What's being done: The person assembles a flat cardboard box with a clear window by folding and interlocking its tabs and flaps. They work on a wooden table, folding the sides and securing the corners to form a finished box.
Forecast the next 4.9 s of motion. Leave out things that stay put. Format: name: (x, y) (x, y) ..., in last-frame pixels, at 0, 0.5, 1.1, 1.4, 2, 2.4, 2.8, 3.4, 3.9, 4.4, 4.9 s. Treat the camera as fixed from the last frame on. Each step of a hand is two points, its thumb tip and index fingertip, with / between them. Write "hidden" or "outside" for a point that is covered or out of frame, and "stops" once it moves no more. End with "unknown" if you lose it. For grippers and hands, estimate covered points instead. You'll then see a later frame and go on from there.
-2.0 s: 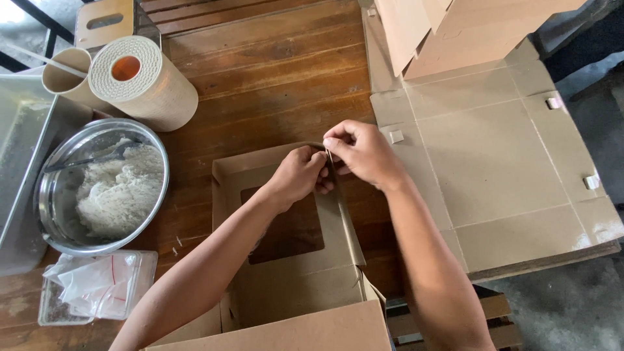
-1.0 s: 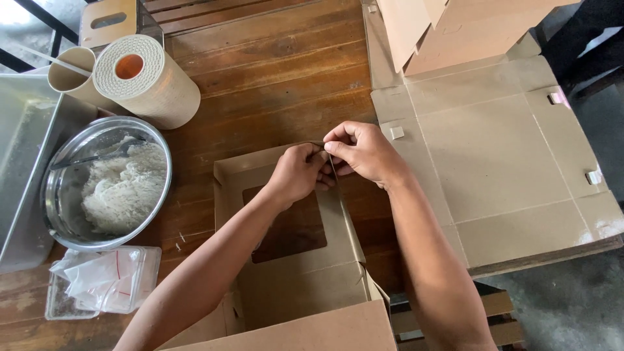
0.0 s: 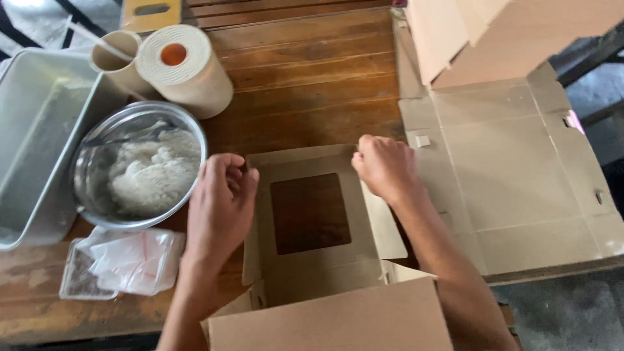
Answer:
brown cardboard box with clear window: (320, 263) (336, 268) (335, 274) (335, 268) stops
left hand: (254, 174)/(241, 164) (273, 188)/(249, 160) (257, 179)/(261, 159) (264, 164)/(267, 151) (268, 157)/(276, 151) (269, 157)/(276, 151) stops
right hand: (358, 156)/(367, 162) (365, 161)/(380, 156) (267, 168)/(262, 165) (279, 160)/(271, 158) (281, 158)/(275, 147) (284, 160)/(276, 148) (289, 158)/(280, 146) (288, 160)/(280, 147) (289, 161)/(281, 147) (288, 158)/(283, 147) (284, 156)/(283, 149)

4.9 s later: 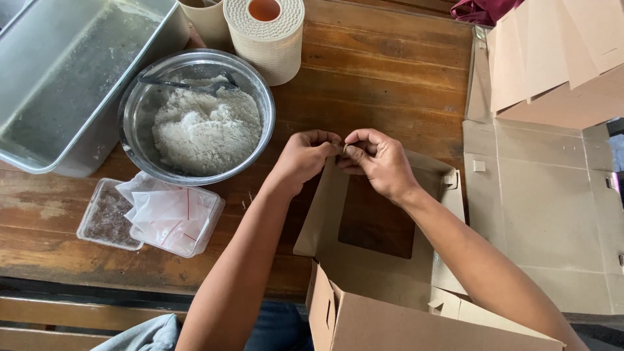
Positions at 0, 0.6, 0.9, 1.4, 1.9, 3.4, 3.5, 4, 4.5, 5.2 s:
brown cardboard box with clear window: (376, 272) (376, 272) (375, 272) (375, 270) (374, 269) (373, 270) (371, 270) (381, 224) (422, 148) (398, 142)
left hand: (335, 143)/(340, 140) (338, 145)/(341, 141) (343, 145)/(344, 140) (347, 143)/(342, 142) (333, 150)/(329, 151) (339, 152)/(322, 166) (334, 153)/(320, 166) (333, 114)/(318, 126) (358, 51)/(340, 56) (327, 120)/(331, 118)
right hand: (347, 147)/(347, 139) (349, 145)/(346, 140) (348, 148)/(346, 138) (348, 149)/(344, 131) (349, 155)/(341, 133) (448, 180)/(462, 199) (448, 181)/(462, 198) (452, 144)/(469, 160) (546, 71)/(584, 81) (459, 137)/(455, 131)

